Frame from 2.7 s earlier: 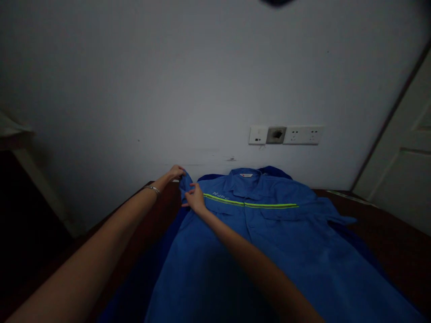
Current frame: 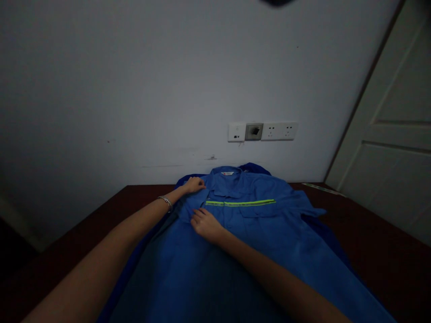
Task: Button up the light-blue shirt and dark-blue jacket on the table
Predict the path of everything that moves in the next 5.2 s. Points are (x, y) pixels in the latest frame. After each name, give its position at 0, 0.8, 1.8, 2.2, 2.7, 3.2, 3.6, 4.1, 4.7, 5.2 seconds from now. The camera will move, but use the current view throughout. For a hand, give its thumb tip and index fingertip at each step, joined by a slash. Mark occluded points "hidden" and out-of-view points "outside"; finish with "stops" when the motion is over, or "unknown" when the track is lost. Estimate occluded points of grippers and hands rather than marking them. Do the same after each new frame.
left hand: (206, 187)/(203, 188) (217, 198)/(215, 197) unknown
right hand: (193, 224)/(194, 224) (190, 233)/(189, 232) (180, 230)/(180, 226) (175, 236)/(177, 229) (197, 179)/(198, 180) (199, 180)/(197, 178) (206, 187)/(203, 187) (218, 208)/(214, 207) (225, 217)/(216, 216) (294, 208)/(287, 202)

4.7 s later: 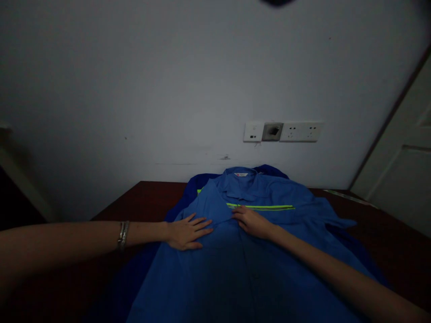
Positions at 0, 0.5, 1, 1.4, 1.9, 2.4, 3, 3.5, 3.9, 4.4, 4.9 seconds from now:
light-blue shirt: (241, 240) (241, 242) (241, 242) (246, 234) (246, 230) (258, 233) (241, 239) stops
left hand: (202, 248)/(215, 232) (224, 218)/(227, 218) (259, 186)/(262, 186) (299, 188)/(297, 186) (316, 189)/(315, 184) (296, 171)/(299, 168) (248, 209)/(248, 212) (252, 219)/(245, 221) (249, 219)/(244, 223) (247, 211)/(243, 213) (231, 220)/(230, 216)
right hand: (240, 220)/(230, 218) (318, 216)/(309, 209) (348, 213)/(357, 220) (344, 206)/(347, 226) (340, 222)/(337, 213) (345, 211)/(337, 206) (305, 253)/(290, 244) (301, 229)/(283, 221) (262, 190)/(258, 185) (269, 182)/(268, 181) (252, 213)/(251, 207)

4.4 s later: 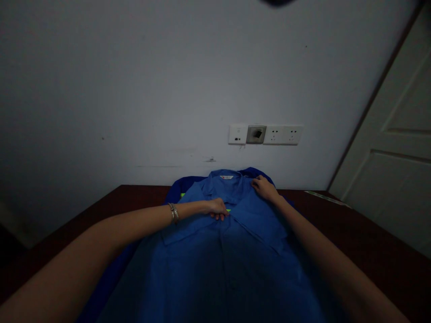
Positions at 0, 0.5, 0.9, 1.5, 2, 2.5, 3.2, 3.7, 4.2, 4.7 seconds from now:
light-blue shirt: (224, 242) (223, 243) (223, 246) (223, 246) (222, 245) (222, 248) (222, 254) (223, 257) (220, 258) (220, 258)
left hand: (229, 215)/(226, 218) (213, 226)/(212, 222) (210, 225)/(209, 227) (221, 229)/(227, 220) (239, 255)/(246, 233) (232, 248)/(239, 229) (213, 231)/(221, 218) (234, 245)/(241, 231) (205, 223)/(210, 220) (215, 227)/(220, 219)
right hand: (253, 185)/(252, 184) (234, 218)/(234, 212) (236, 225)/(230, 224) (236, 225)/(229, 218) (250, 203)/(252, 192) (250, 202)/(251, 193) (268, 235)/(265, 217) unknown

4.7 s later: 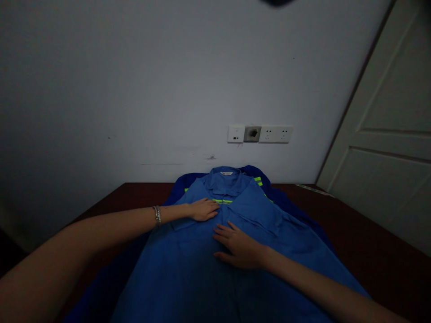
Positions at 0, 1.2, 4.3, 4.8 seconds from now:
light-blue shirt: (224, 237) (229, 249) hidden (236, 310)
right hand: (218, 256)/(211, 236) (244, 255)/(235, 239) unknown

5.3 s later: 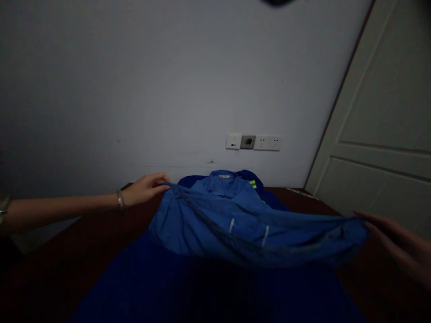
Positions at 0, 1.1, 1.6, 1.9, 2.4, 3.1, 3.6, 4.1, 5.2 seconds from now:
light-blue shirt: (236, 224) (226, 210) (224, 211) (225, 211) (224, 213) (225, 211) (228, 199) (243, 175) (229, 183)
left hand: (170, 187)/(170, 187) (185, 184)/(183, 184) (186, 186)/(185, 188) (186, 184)/(188, 185) (198, 189)/(199, 182) (196, 185)/(194, 181) (197, 171)/(198, 170) (200, 144)/(201, 142) (194, 137)/(193, 137)

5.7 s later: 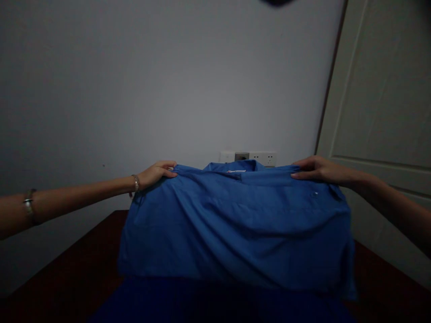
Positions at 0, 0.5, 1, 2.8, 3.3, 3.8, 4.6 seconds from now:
light-blue shirt: (237, 229) (228, 280) (232, 278) (241, 277) (236, 278) (236, 281) (232, 276)
left hand: (178, 176)/(179, 175) (190, 234)/(189, 230) (176, 236)/(168, 232) outside (176, 283)/(174, 279) (193, 246)/(194, 235) (190, 238)/(192, 232)
right hand: (292, 179)/(283, 181) (260, 226)/(259, 226) (280, 232)/(275, 225) (373, 312)/outside (315, 252)/(314, 254) (266, 236)/(253, 217) (263, 233)/(257, 229)

